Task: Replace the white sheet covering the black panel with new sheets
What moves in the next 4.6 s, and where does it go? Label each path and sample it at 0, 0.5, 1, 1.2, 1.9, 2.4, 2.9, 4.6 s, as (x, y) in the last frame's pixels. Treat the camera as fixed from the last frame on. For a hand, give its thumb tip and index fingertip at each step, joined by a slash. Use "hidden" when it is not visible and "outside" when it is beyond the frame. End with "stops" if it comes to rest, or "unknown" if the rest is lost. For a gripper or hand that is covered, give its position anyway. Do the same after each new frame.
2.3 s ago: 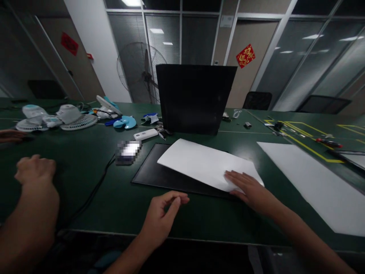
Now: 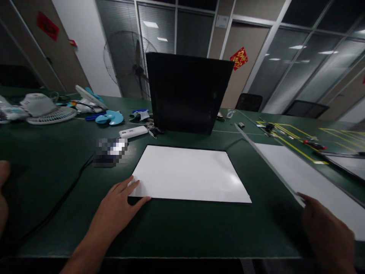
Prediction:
translucent white sheet: (273, 167) (206, 169) (191, 173) (188, 173) (187, 173) (187, 173) (187, 173) hidden
translucent white sheet: (311, 183) (311, 183) (311, 183) (311, 183) (301, 181) (302, 181) (222, 169) (188, 173)
left hand: (145, 195)/(139, 182) (143, 192)/(129, 170) (144, 197)/(143, 188) (144, 197)/(140, 188) (144, 196)/(140, 186) (143, 196)/(141, 186) (143, 191)/(129, 172) (146, 196)/(145, 185)
right hand: (305, 209)/(300, 190) (239, 199)/(227, 191) (241, 200)/(228, 197) (237, 203)/(227, 192) (299, 203)/(318, 205) (301, 199)/(305, 198) (255, 196)/(247, 187) (297, 205)/(294, 203)

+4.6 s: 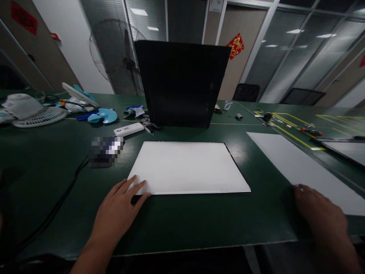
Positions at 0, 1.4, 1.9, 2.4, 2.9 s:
translucent white sheet: (299, 167) (187, 168) stops
right hand: (296, 192)/(293, 190) (242, 193)/(237, 177) (242, 193)/(236, 182) (242, 191)/(239, 179) (248, 172)/(241, 172)

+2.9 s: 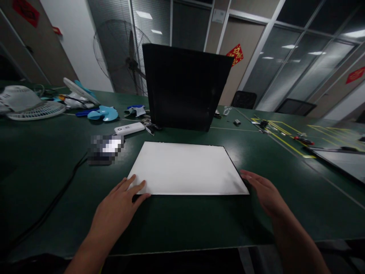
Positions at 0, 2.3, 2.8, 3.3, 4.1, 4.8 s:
black flat panel: hidden (262, 185) (215, 176) (186, 163) stops
translucent white sheet: (185, 168) (290, 177) hidden hidden (192, 166) (191, 166)
left hand: (144, 194)/(144, 183) (245, 163)/(241, 164) (189, 172)/(189, 168) (191, 206)/(197, 197) (157, 194)/(140, 181) (156, 194)/(153, 180)
right hand: (246, 175)/(240, 175) (270, 183)/(261, 172) unknown

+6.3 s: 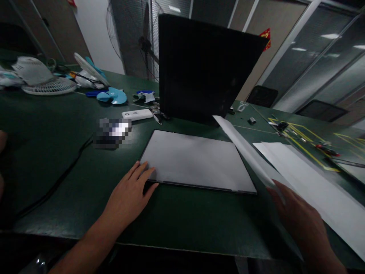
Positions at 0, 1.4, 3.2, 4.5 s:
translucent white sheet: (317, 183) (317, 183) (309, 181) (204, 165)
translucent white sheet: (254, 160) (200, 162) (198, 162) hidden
right hand: (271, 195)/(271, 183) (241, 194)/(243, 181) (302, 206)/(316, 206) (246, 207)/(234, 198)

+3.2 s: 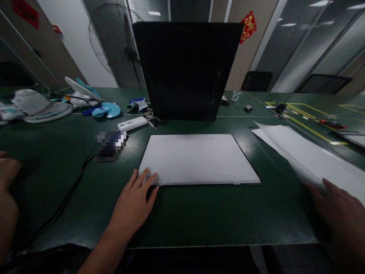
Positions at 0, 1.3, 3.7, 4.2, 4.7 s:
glossy white sheet: hidden (306, 157) hidden (205, 157) (195, 162)
translucent white sheet: (311, 158) (197, 162) (192, 159) (192, 159) hidden
left hand: (155, 188)/(156, 175) (154, 185)/(148, 168) (155, 188)/(153, 174) (155, 189)/(154, 174) (150, 184)/(148, 167)
right hand: (308, 186)/(323, 183) (248, 196)/(236, 188) unknown

